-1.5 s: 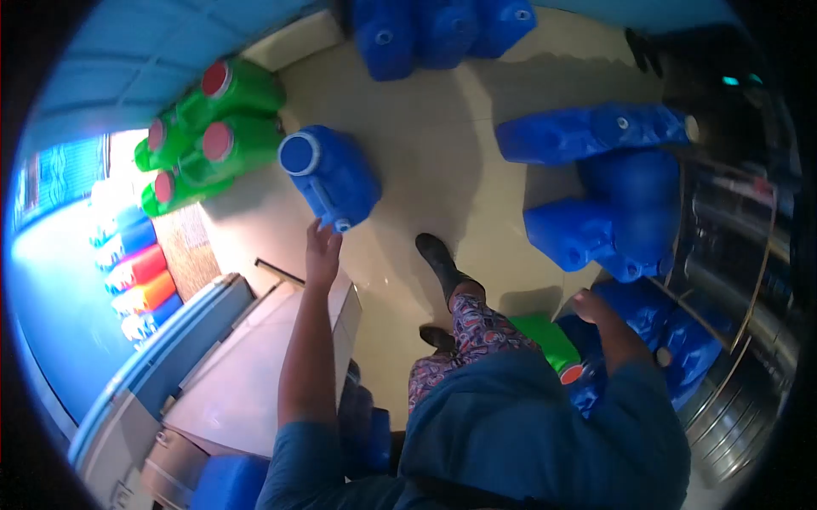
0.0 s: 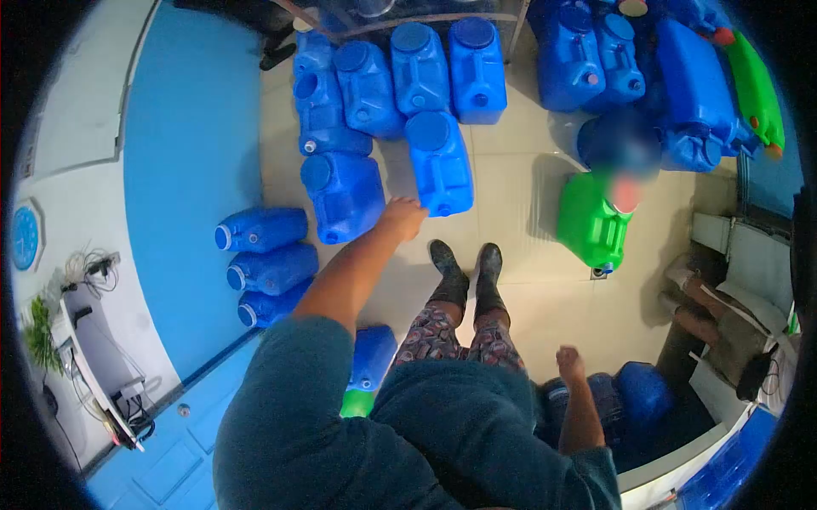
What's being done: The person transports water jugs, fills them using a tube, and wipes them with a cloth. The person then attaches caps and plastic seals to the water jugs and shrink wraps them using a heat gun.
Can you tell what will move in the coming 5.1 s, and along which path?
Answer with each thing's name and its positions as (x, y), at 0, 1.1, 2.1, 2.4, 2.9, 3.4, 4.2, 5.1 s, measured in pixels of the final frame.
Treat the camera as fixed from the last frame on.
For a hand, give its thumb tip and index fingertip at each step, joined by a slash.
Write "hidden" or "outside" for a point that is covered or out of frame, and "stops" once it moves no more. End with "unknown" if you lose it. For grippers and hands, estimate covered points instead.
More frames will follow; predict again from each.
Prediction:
blue plastic water jug with spigot: (439, 163) (353, 310) outside outside outside outside outside outside
round blue jug lid: (430, 130) (285, 307) outside outside outside outside outside outside
left hand: (415, 224)/(422, 214) (331, 348)/(325, 342) outside outside outside outside unknown
right hand: (557, 352)/(560, 348) (526, 181)/(530, 177) outside outside outside outside outside outside

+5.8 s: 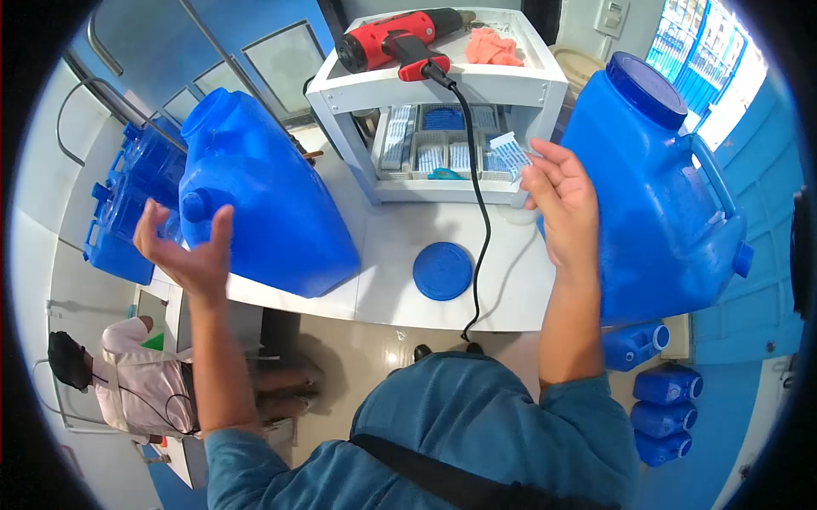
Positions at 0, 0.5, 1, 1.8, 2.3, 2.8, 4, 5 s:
red and black heat gun: (398, 41) (398, 41) (398, 41) (370, 45) (392, 23) (437, 22) (381, 188) (399, 42)
printed plastic shrink seal: (509, 154) (385, 211) (382, 225) (182, 212) (187, 205) (192, 202) stops
left hand: (230, 205)/(158, 193) (381, 206)/(388, 195) (379, 228)/(356, 194) (188, 228)/(183, 215) (183, 206)/(173, 200) (209, 206)/(183, 181) (160, 224)/(149, 173) (200, 155)/(180, 149)
right hand: (520, 173)/(524, 149) (409, 253)/(414, 222) (396, 231)/(401, 218) (342, 72)/(375, 49) (384, 35)/(403, 48) (405, 115)/(379, 69) (381, 260)/(348, 218) (407, 49)/(414, 30)

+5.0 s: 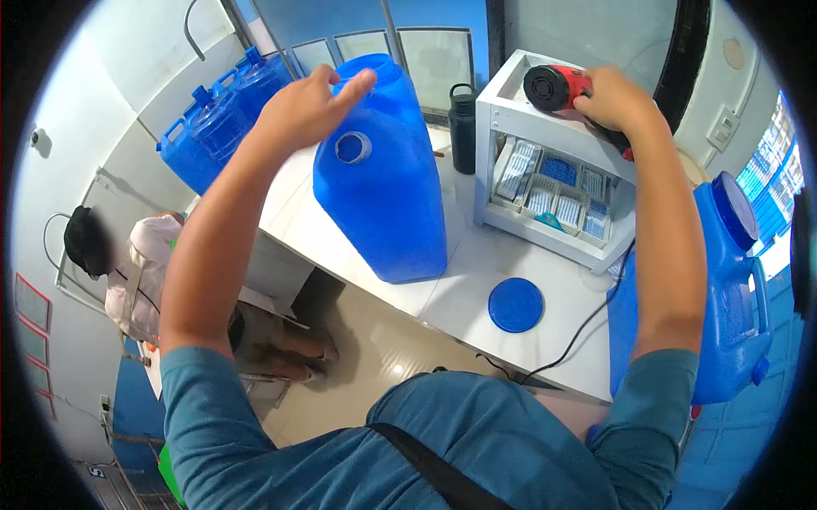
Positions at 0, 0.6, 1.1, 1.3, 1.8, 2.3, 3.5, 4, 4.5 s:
blue plastic water jug with spigot: (380, 176) (319, 189) (340, 175) (359, 159) (331, 111) (343, 113) (362, 179) stops
printed plastic shrink seal: (352, 148) (292, 89) (274, 92) (258, 95) (406, 176) (299, 34) hidden hidden hidden
printed plastic shrink seal: hidden hidden hidden hidden hidden (565, 177) (474, 256) (465, 275) (440, 292)
left hand: (369, 103)/(343, 88) (284, 111)/(294, 94) (266, 112)/(284, 94) (362, 172)/(359, 132) (403, 195)/(411, 184) (342, 70)/(342, 67) (457, 259)/(456, 250) (448, 276)/(443, 271) (428, 287)/(434, 285)
right hand: (581, 104)/(587, 89) (528, 256)/(527, 228) (498, 316)/(513, 279) (514, 282)/(526, 258) (574, 207)/(577, 206) (568, 178)/(573, 177) (488, 249)/(491, 253) (477, 272)/(469, 279) (453, 288)/(455, 281)

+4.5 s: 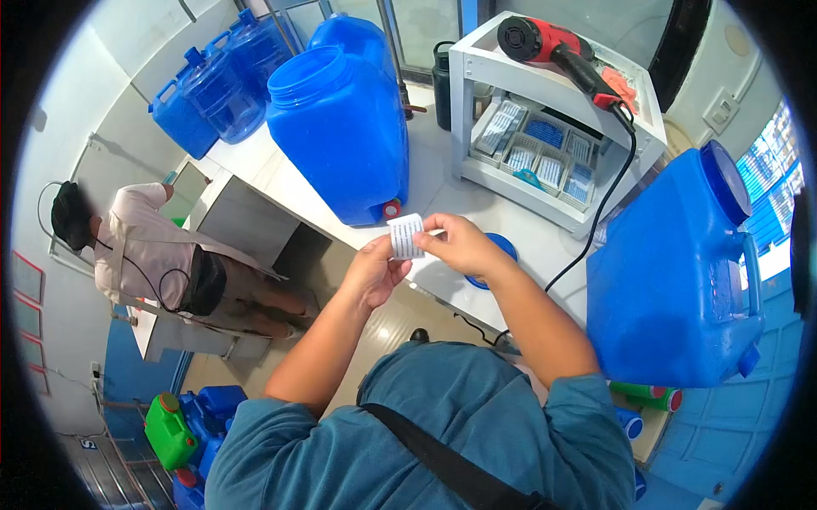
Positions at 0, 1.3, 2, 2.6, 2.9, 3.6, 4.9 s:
blue plastic water jug with spigot: (341, 125) (341, 125) (341, 125) (341, 125) (341, 125) (338, 94) (350, 81)
red and black heat gun: (551, 48) (509, 216) (482, 222) (478, 231) (571, 189) (542, 38) (574, 61)
printed plastic shrink seal: (406, 237) (390, 218) (389, 214) (391, 214) (384, 212) (374, 175) (393, 146)
left hand: (396, 233)/(403, 232) (403, 221)/(376, 209) (394, 231)/(378, 212) (394, 221)/(388, 217) (377, 227)/(335, 208) (378, 151)/(300, 136) (379, 172)/(354, 145)
right hand: (418, 232)/(422, 227) (498, 261)/(502, 233) (472, 251)/(473, 246) (473, 259)/(469, 252) (556, 233)/(539, 200) (514, 33)/(513, 5) (481, 333)/(490, 340)

